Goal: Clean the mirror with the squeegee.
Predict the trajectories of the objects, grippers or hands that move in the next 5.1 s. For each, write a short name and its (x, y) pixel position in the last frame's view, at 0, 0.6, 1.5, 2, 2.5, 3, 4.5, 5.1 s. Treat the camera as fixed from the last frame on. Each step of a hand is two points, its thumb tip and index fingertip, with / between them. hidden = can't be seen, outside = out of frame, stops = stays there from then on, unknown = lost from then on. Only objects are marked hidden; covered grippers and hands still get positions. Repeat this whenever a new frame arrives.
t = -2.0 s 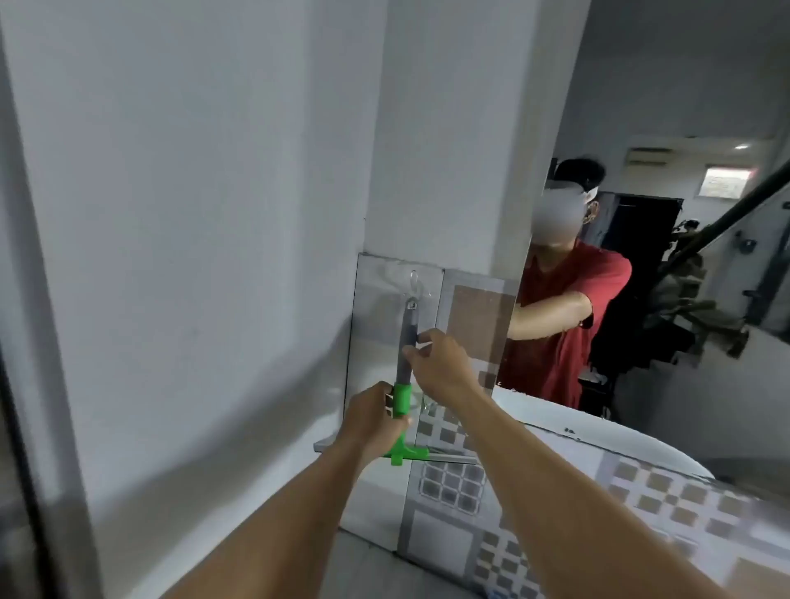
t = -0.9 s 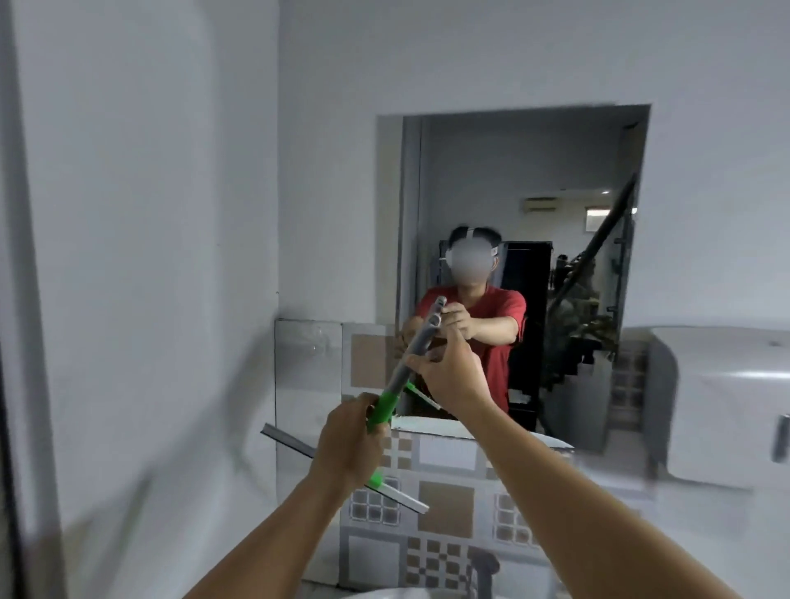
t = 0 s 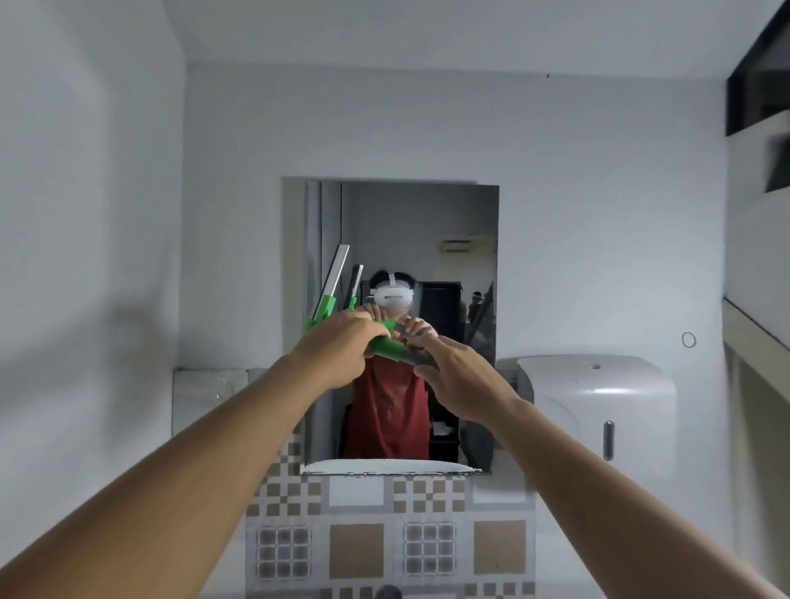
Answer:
green and gray squeegee: (374, 345) (349, 263) (339, 246) (390, 246) (449, 238) (466, 271) (372, 313) (426, 317)
left hand: (365, 346)/(384, 342) (360, 390)/(368, 350) (346, 383)/(357, 329) (345, 382)/(357, 328) (342, 389)/(357, 333) (343, 393)/(357, 337) (331, 407)/(330, 372) (339, 334)/(337, 318)
right hand: (417, 362)/(410, 341) (393, 273)/(378, 256) (388, 248)/(354, 227) (443, 258)/(410, 233) (499, 264)/(474, 232) (484, 319)/(484, 281) (414, 355)/(395, 308) (474, 346)/(445, 303)

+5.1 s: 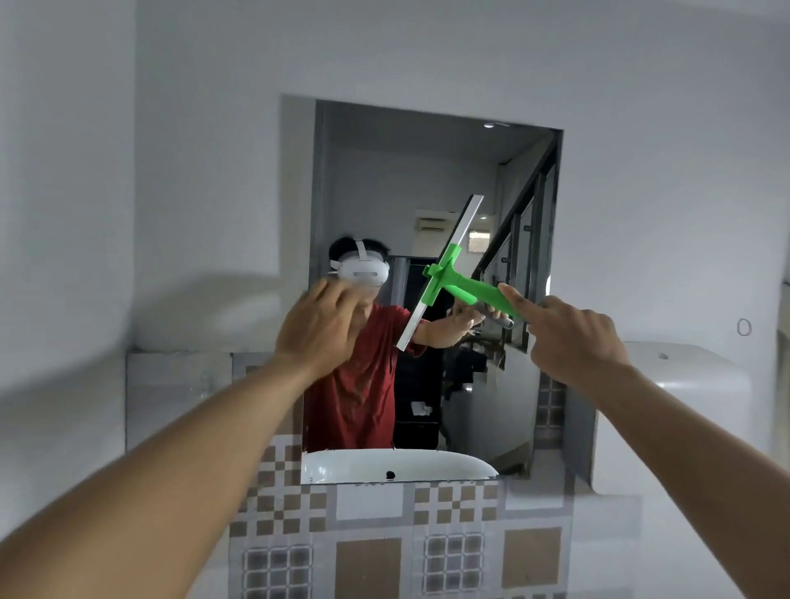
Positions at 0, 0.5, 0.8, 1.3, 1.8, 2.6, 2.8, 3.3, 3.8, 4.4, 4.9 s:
green and gray squeegee: (476, 290) (519, 333) (485, 357) (396, 356) (395, 376) (508, 391) (508, 414) (492, 464) (465, 478) (364, 504) (366, 517)
left hand: (361, 309)/(356, 289) (356, 258)/(370, 206) (352, 239)/(363, 199) (350, 244)/(362, 198) (343, 238)/(362, 200) (367, 309)/(377, 260) (369, 310)/(378, 259) (364, 323)/(372, 274) (363, 330)/(367, 283) (361, 333)/(369, 282) (363, 347)/(371, 295)
right hand: (540, 330)/(506, 272) (540, 389)/(539, 336) (462, 420)/(499, 368) (365, 402)/(413, 364) (448, 438)/(423, 375) (542, 458)/(538, 395) (521, 480)/(531, 421) (481, 534)/(509, 477) (434, 540)/(469, 490) (315, 559)/(371, 517) outside/(386, 534)

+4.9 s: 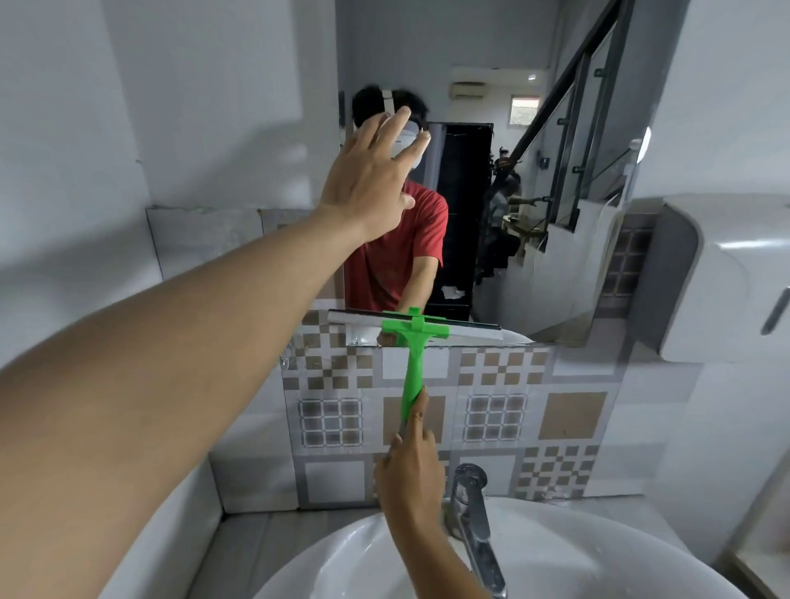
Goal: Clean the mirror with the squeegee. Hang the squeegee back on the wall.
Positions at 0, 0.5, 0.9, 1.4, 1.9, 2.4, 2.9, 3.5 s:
green and gray squeegee: (413, 375) (420, 398) (420, 416) (450, 409) (535, 406) (518, 487) (338, 472) (253, 382)
left hand: (408, 199)/(418, 130) (408, 199)/(418, 131) (406, 200)/(417, 133) (442, 253)/(446, 194) (570, 424)/(565, 394) (550, 444)/(538, 421) (339, 401)/(331, 346) (240, 332)/(232, 286)
right hand: (393, 442)/(435, 390) (415, 467)/(444, 407) (418, 486)/(441, 419) (477, 460)/(484, 456) (622, 408)/(614, 404) (654, 316)/(665, 216) (343, 314)/(345, 244) (240, 276)/(228, 243)

